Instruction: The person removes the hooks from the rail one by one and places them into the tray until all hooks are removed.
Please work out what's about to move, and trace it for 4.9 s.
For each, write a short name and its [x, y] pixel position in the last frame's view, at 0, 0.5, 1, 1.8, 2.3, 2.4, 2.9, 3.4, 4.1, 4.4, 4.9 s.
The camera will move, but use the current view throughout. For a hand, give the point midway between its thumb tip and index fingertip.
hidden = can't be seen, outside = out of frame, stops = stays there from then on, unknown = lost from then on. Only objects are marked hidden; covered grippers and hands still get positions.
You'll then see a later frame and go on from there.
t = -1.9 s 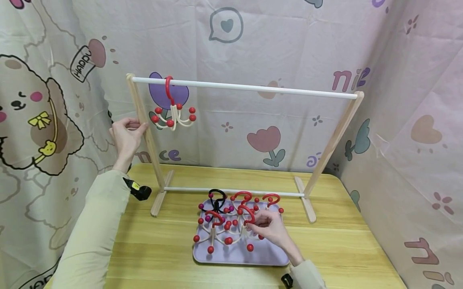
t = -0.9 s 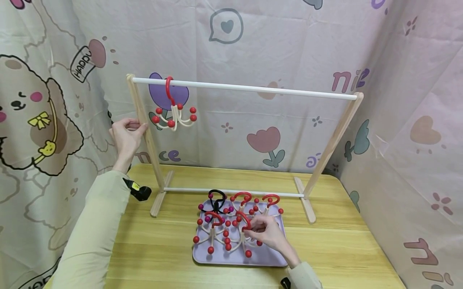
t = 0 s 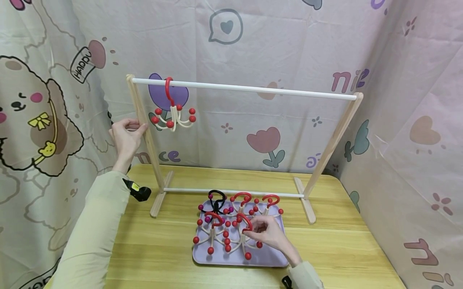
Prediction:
right hand: [243, 236] [243, 236] [243, 235] [242, 218] [240, 201] [239, 197] [231, 178] [220, 160] [184, 118] [167, 103] [159, 97]

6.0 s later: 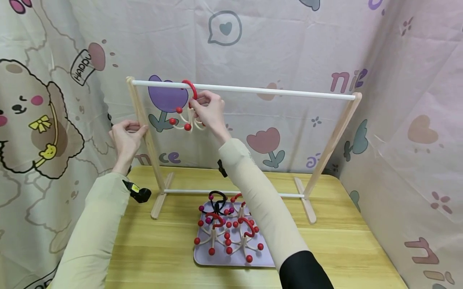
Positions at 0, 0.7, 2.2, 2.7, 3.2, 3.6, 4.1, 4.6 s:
red and cream multi-prong hook: [191, 111] [204, 108] [245, 166] [269, 207] [278, 232] [278, 235] [276, 238] [276, 238]
right hand: [186, 99] [204, 97] [251, 162] [276, 204] [285, 230] [285, 233] [282, 237] [283, 238]

